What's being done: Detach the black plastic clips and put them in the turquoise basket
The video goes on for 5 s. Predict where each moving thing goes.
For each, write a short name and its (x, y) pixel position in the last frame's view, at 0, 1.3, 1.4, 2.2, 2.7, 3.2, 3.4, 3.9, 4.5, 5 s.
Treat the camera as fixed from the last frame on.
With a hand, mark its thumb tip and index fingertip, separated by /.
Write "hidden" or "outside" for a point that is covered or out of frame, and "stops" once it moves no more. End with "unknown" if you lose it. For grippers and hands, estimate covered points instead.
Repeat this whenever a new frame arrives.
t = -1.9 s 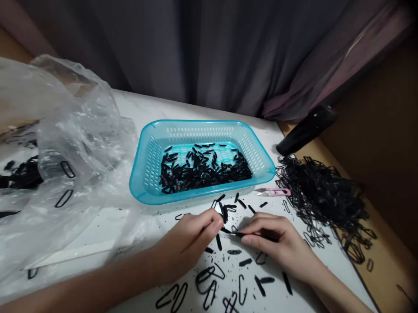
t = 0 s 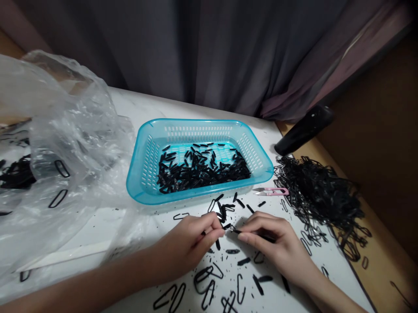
black thread snips: (255, 234) (247, 231) (247, 232) (251, 234) (262, 226) (255, 232) (254, 234) (262, 224) (252, 225) (251, 225)
black plastic clip: (226, 227) (226, 224) (225, 224) (229, 229) (224, 228) (226, 223) (226, 224) (224, 246) hidden hidden
left hand: (223, 229)/(215, 244) (222, 230)/(215, 243) (222, 231)/(214, 244) (224, 233)/(214, 248) (220, 231)/(211, 243) (222, 226)/(213, 238) (222, 228)/(212, 241) (220, 241)/(200, 260) (214, 216)/(227, 212) (208, 210)/(212, 213)
right hand: (240, 236)/(239, 240) (250, 238)/(239, 233) (250, 238)/(238, 233) (241, 242)/(241, 243) (253, 228)/(246, 220) (251, 237)/(243, 227) (251, 238)/(241, 228) (254, 226)/(248, 220) (245, 227)/(238, 222) (242, 224)/(236, 224)

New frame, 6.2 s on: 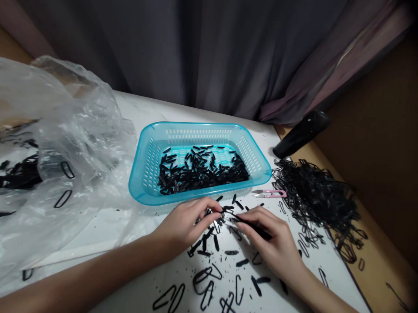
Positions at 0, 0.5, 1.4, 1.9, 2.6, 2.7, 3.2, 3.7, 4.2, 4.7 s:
black plastic clip: (226, 210) (224, 215) (224, 215) (223, 215) (225, 220) (226, 221) (225, 220) stops
left hand: (216, 213)/(219, 213) (218, 219)/(220, 213) (221, 222)/(218, 233) (221, 222)/(218, 232) (223, 223)/(222, 239) (223, 223)/(221, 239) (224, 226)/(215, 235) (222, 225)/(214, 236) stops
right hand: (241, 224)/(237, 221) (239, 225)/(236, 225) (243, 232)/(234, 225) (243, 233)/(235, 226) (240, 230)/(240, 231) (244, 228)/(243, 228) (247, 233)/(239, 227) stops

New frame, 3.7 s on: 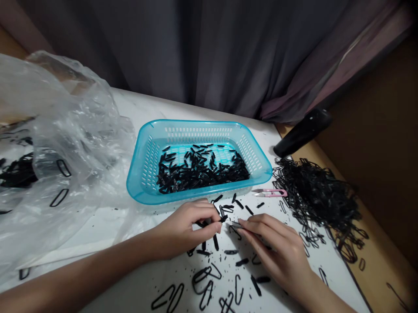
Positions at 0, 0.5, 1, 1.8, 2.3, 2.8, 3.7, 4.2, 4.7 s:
black thread snips: (251, 231) (251, 232) (251, 233) (253, 233) (259, 228) (259, 226) (249, 225) (250, 228) (250, 230)
left hand: (222, 224)/(214, 236) (221, 224)/(213, 235) (220, 223)/(213, 234) (223, 228)/(211, 240) (221, 226)/(211, 238) (217, 219)/(211, 233) (210, 211)/(203, 219) (217, 207)/(212, 220) (218, 222)/(209, 233)
right hand: (246, 234)/(238, 227) (246, 234)/(239, 228) (246, 235)/(237, 228) (244, 234)/(235, 230) (249, 229)/(243, 223) (249, 226)/(243, 220) (238, 223)/(232, 221) (243, 227)/(235, 224) (246, 231)/(237, 227)

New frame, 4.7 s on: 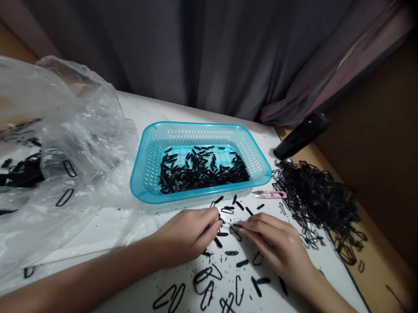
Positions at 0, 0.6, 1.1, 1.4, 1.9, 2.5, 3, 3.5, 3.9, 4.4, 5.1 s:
black thread snips: (251, 230) (243, 235) (254, 236) (254, 231) (252, 233) (250, 233) (250, 233) (249, 233) (249, 234) (254, 235) (252, 237)
black plastic clip: (222, 234) (222, 234) (227, 233) (226, 221) (226, 222) (225, 222) (225, 222) (224, 222) (224, 224) (227, 229) (228, 227)
left hand: (219, 222)/(210, 233) (211, 213)/(208, 225) (220, 235)/(218, 238) (218, 221)/(215, 231) (223, 225)/(215, 232) (220, 224)/(212, 233) (219, 226)/(213, 233) (219, 227)/(213, 235) (219, 228)/(213, 238) (221, 231)/(216, 240) (221, 229)/(218, 238)
right hand: (246, 231)/(237, 228) (241, 240)/(232, 238) (247, 237)/(236, 233) (250, 234)/(241, 227) (247, 236)/(239, 230) (246, 235)/(238, 230) (246, 234)/(238, 229) (246, 235)/(237, 230) (245, 235)/(236, 233) (242, 237)/(240, 241) (253, 241)/(242, 235)

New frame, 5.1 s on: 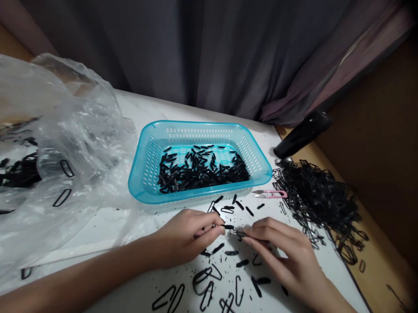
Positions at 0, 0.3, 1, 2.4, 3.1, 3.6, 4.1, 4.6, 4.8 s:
black thread snips: (252, 237) (251, 236) (252, 238) (251, 236) (260, 234) (254, 239) (253, 239) (253, 246) (252, 241)
left hand: (221, 229)/(217, 238) (220, 231)/(215, 239) (221, 229)/(219, 242) (222, 230)/(212, 240) (224, 237)/(215, 248) (221, 232)/(214, 243) stops
right hand: (253, 241)/(242, 235) (251, 240)/(241, 234) (251, 240)/(240, 238) (250, 241)/(240, 237) (247, 233)/(243, 234) (252, 243)/(241, 237) (250, 243)/(240, 241) (249, 250)/(238, 249) (251, 242)/(243, 240)

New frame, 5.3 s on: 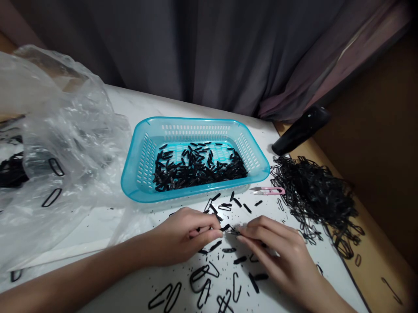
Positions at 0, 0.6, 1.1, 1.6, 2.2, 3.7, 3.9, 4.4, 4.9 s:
black thread snips: (250, 237) (253, 234) (256, 231) (247, 238) (248, 238) (244, 235) (243, 234) (241, 237) (240, 239)
right hand: (246, 241)/(236, 238) (234, 232)/(238, 241) (250, 235)/(241, 227) (250, 243)/(237, 234) (248, 238)/(237, 239) (250, 241)/(239, 232) (252, 240)/(241, 232) (253, 243)/(239, 235) (254, 248)/(236, 241)

